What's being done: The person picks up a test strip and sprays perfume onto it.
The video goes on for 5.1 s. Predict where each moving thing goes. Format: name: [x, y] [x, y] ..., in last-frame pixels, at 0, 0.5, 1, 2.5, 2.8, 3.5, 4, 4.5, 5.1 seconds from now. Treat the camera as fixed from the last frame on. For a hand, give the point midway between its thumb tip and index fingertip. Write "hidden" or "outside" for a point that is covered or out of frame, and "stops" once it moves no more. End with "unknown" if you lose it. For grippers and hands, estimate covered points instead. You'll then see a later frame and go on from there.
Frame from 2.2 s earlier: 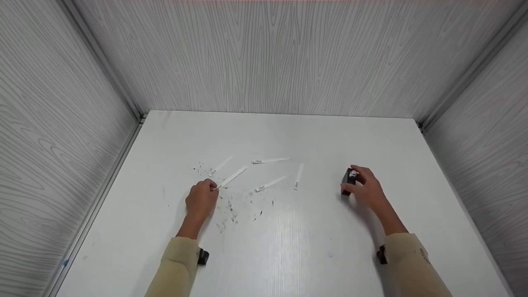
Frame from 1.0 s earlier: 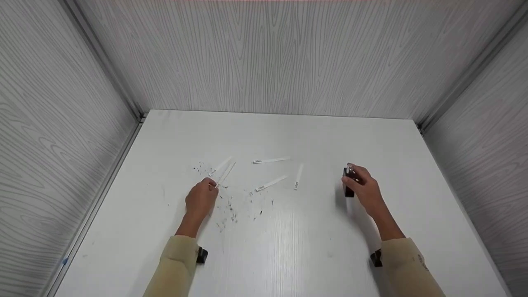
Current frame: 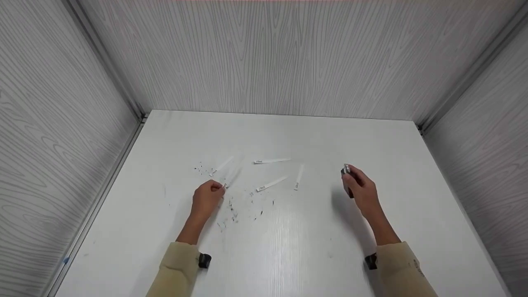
dark perfume bottle: [348, 180] [345, 182] [344, 181] [340, 184] [339, 184] [334, 185] stops
white paper test strip: [232, 172] [243, 172] [252, 172] [275, 177] [280, 179] [291, 183] [298, 186] stops
left hand: [220, 184] [233, 185] [240, 186] [259, 192] [263, 192] [272, 193] [278, 195] stops
right hand: [343, 165] [342, 166] [341, 166] [327, 174] [327, 174] [321, 174] stops

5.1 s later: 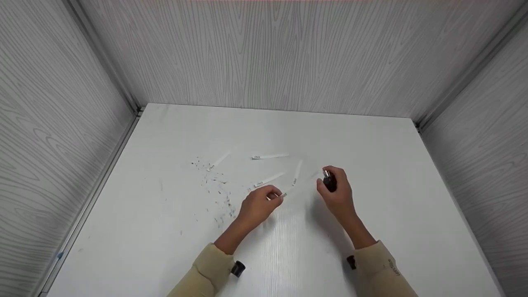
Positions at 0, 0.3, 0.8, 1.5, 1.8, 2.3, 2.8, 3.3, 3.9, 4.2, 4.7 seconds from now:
white paper test strip: [299, 183] [298, 184] [298, 184] [298, 186] [294, 187] [274, 179] [258, 178] [240, 182] [221, 193] [212, 198] [205, 202]
left hand: [279, 193] [278, 193] [279, 193] [278, 194] [273, 194] [259, 192] [245, 193] [231, 197] [214, 205] [206, 208] [199, 213]

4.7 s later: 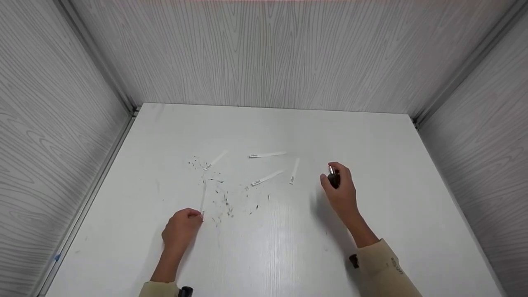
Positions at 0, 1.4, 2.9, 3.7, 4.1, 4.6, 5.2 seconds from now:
left hand: [197, 212] [197, 183] [203, 162] [203, 162] [203, 162] [202, 162] [208, 162]

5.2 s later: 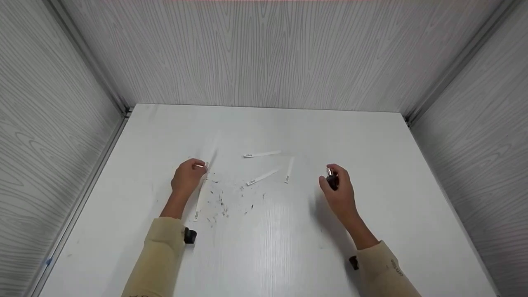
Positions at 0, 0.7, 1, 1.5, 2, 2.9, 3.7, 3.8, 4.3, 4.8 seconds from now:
dark perfume bottle: [332, 180] [333, 180] [331, 181] [326, 182] [320, 182] [313, 184] [312, 185] [311, 185] [312, 185] [317, 185]
white paper test strip: [213, 151] [231, 166] [239, 177] [258, 180] [275, 183] [291, 189] [292, 190] [292, 190] [291, 192] [285, 189]
left hand: [202, 162] [221, 179] [229, 190] [247, 195] [260, 198] [275, 204] [275, 203] [276, 204] [276, 204] [270, 203]
right hand: [320, 167] [320, 167] [319, 168] [313, 170] [308, 170] [302, 173] [303, 173] [303, 173] [304, 174] [307, 172]

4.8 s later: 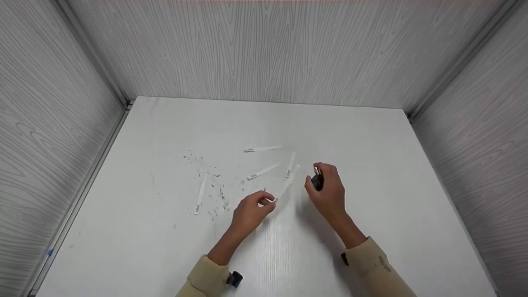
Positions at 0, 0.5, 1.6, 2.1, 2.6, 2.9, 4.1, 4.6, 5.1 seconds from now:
white paper test strip: [286, 183] [262, 178] [229, 189] [224, 193] [225, 194] [225, 194] hidden hidden hidden
left hand: [271, 198] [252, 193] [221, 198] [217, 200] [217, 200] [221, 196] [242, 173] [248, 169] [251, 172]

